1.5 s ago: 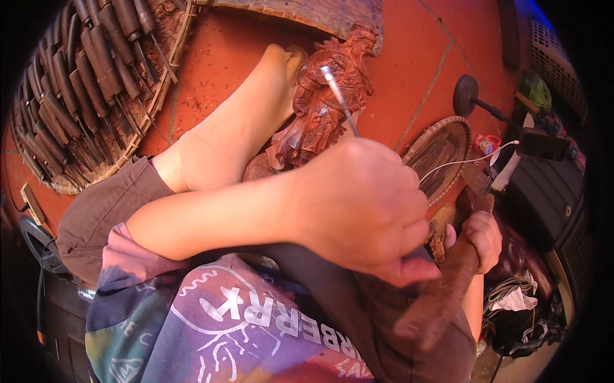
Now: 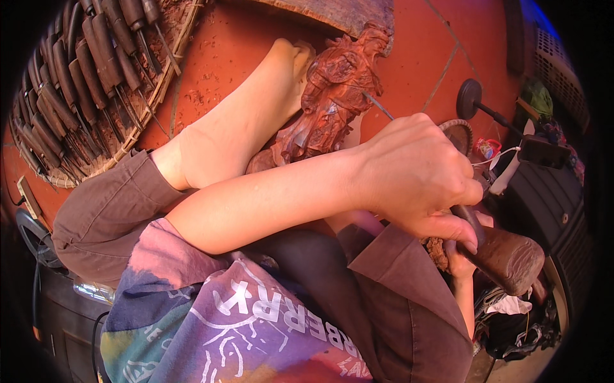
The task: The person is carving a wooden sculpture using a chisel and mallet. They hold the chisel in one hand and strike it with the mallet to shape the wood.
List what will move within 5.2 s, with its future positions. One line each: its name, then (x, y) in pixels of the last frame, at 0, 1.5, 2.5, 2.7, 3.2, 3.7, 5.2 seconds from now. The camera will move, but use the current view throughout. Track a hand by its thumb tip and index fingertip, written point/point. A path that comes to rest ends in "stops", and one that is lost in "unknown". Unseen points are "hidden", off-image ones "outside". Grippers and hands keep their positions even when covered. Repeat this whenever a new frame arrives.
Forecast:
wood-handled carving chisel: (426, 165) (480, 95) (422, 163) (432, 169) (427, 165) (444, 167) (440, 143)
flat wooden mallet: (494, 253) (538, 182) (518, 218) (520, 216) (518, 219) (499, 253) (502, 217)
left hand: (458, 243)/(438, 197) (542, 131)/(503, 97) (477, 232)/(456, 187) (463, 244)/(447, 197) (457, 239)/(438, 191) (475, 236)/(455, 188) (475, 197)/(480, 171)
right hand: (439, 242)/(464, 219) (491, 212)/(507, 182) (457, 234)/(476, 207) (458, 237)/(484, 205) (457, 238)/(480, 207) (453, 223)/(471, 207) (452, 222)/(466, 212)

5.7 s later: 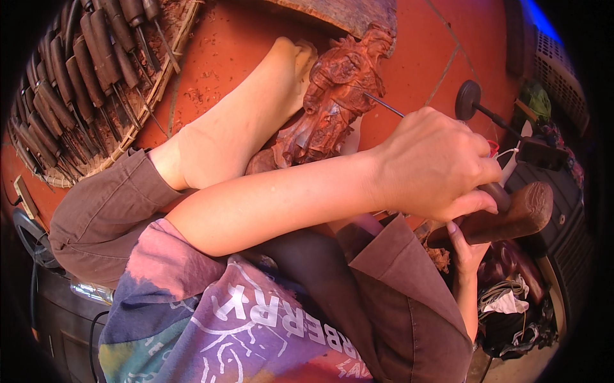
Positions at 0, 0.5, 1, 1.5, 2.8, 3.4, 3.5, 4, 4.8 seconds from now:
wood-handled carving chisel: (440, 146) (451, 136) (442, 173) (434, 155) (462, 132) (437, 181) (436, 181) (427, 169) (448, 151)
flat wooden mallet: (501, 219) (505, 213) (513, 224) (501, 224) (510, 224) (507, 252) (506, 254) (504, 248) (506, 237)
left hand: (476, 203)/(481, 178) (503, 193)/(495, 162) (470, 242)/(472, 215) (469, 223)/(465, 192) (511, 190)/(498, 152) (466, 247)/(466, 212) (463, 249)/(462, 213) (454, 246)/(443, 205) (496, 225)/(481, 178)
right hand: (450, 221)/(466, 210) (450, 221)/(466, 211) (443, 236)/(460, 212) (443, 230)/(456, 208) (452, 225)/(471, 210) (445, 246)/(465, 218) (446, 248)/(465, 219) (436, 250)/(466, 219) (448, 231)/(468, 217)

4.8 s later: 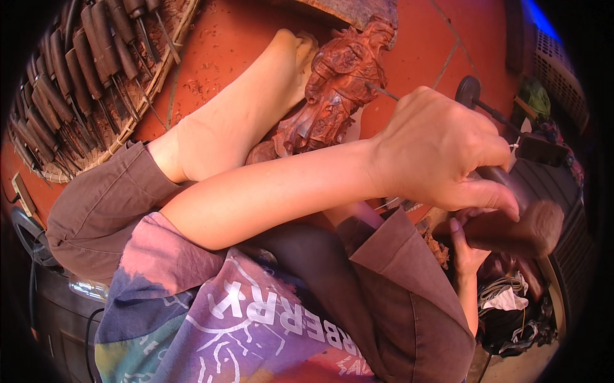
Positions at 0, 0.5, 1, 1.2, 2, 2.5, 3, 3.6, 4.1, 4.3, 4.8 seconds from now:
wood-handled carving chisel: (449, 142) (443, 152) (469, 128) (475, 124) (440, 145) (436, 139) (435, 143) (432, 148) (430, 142) (442, 131) (460, 114)
flat wooden mallet: (507, 231) (504, 243) (523, 211) (529, 211) (511, 203) (510, 202) (509, 201) (506, 202) (505, 202) (511, 204) (516, 205)
left hand: (498, 215)/(482, 169) (483, 231)/(470, 185) (520, 191)/(500, 143) (525, 188)/(504, 137) (475, 207)/(479, 187) (475, 198)/(482, 176) (471, 203)/(477, 179) (463, 208)/(457, 185) (464, 201)/(462, 179) (485, 186)/(488, 160) (521, 164)/(514, 132)
right hand: (449, 225)/(468, 211) (449, 223)/(471, 202) (471, 211)/(488, 202) (472, 213)/(488, 205) (460, 220)/(478, 190) (457, 222)/(473, 189) (455, 221)/(474, 188) (454, 221)/(466, 193) (451, 218)/(471, 193) (455, 218)/(473, 198) (460, 217)/(481, 196)

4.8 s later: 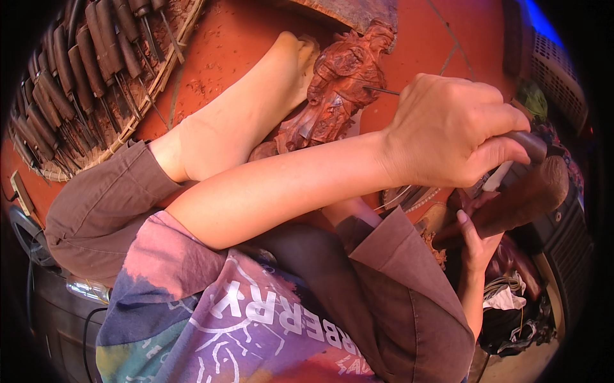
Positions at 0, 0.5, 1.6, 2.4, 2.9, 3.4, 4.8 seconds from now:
wood-handled carving chisel: (459, 117) (434, 174) (425, 165) (428, 176) (419, 168) (416, 167) (447, 191)
flat wooden mallet: (513, 205) (517, 214) (500, 229) (506, 241) (501, 243) (472, 271) (533, 264)
left hand: (517, 164)/(511, 134) (472, 230)/(477, 206) (444, 253)/(440, 203) (442, 261)/(444, 210) (433, 253)/(426, 201) (435, 254)/(416, 198) (492, 252)/(473, 206)
right hand: (458, 217)/(478, 197) (453, 232)/(470, 203) (440, 251)/(461, 207) (446, 230)/(468, 217) (444, 230)/(467, 218) (439, 228)/(453, 218) (465, 227)/(488, 209)

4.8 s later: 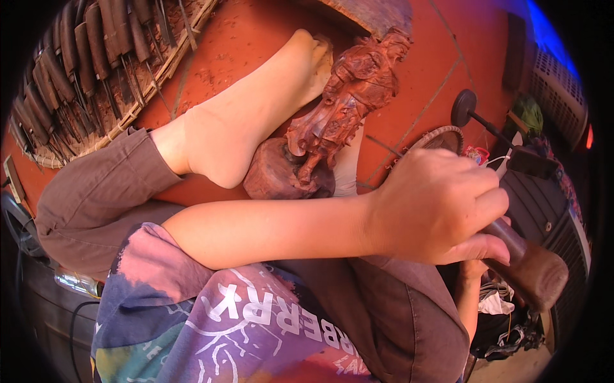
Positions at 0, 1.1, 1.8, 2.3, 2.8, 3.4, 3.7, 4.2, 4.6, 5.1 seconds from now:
wood-handled carving chisel: (449, 195) (453, 143) (446, 147) (447, 145) (476, 127) (488, 72) (480, 145) (444, 169) (441, 171) (431, 162)
flat wooden mallet: (525, 268) (505, 232) (505, 233) (507, 216) (527, 199) (563, 144) (553, 153) (511, 200) (504, 196) (501, 192)
left hand: (489, 254)/(473, 211) (497, 202)/(481, 171) (487, 207)/(473, 178) (483, 195)/(481, 173) (513, 162)/(508, 138) (543, 91)/(519, 57) (521, 183)/(526, 148) (466, 235)/(462, 199) (464, 232)/(461, 196) (470, 229)/(464, 191)
right hand: (459, 231)/(482, 215) (453, 230)/(472, 202) (447, 233)/(476, 206) (453, 219)/(473, 205) (479, 211)/(498, 186) (526, 175)/(556, 144) (517, 199)/(540, 168) (465, 231)/(498, 195) (465, 231)/(487, 197) (459, 228)/(479, 204)

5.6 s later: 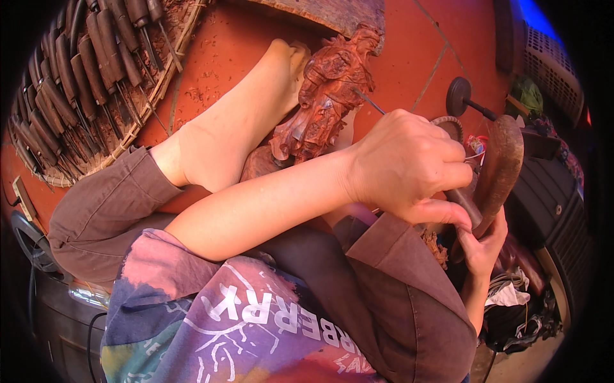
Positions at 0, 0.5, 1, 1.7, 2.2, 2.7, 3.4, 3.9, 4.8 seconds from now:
wood-handled carving chisel: (420, 153) (384, 171) (273, 149) (419, 160) (413, 158) (424, 153) (444, 133) (449, 99) (312, 163)
flat wooden mallet: (494, 182) (485, 183) (469, 183) (487, 251) (486, 241) (493, 232) (522, 220) (544, 183) (480, 183)
left hand: (454, 223)/(441, 181) (439, 213)/(438, 167) (329, 153)/(333, 97) (442, 229)/(431, 192) (437, 228)/(427, 190) (455, 221)/(441, 182) (496, 200)/(474, 154) (527, 148)/(492, 105) (374, 176)/(357, 155)
right hand: (456, 222)/(477, 191) (452, 221)/(468, 196) (445, 221)/(461, 183) (440, 238)/(458, 218) (437, 237)/(455, 216) (445, 223)/(463, 201) (476, 207)/(494, 193) (508, 189)/(523, 171) (451, 223)/(474, 183)

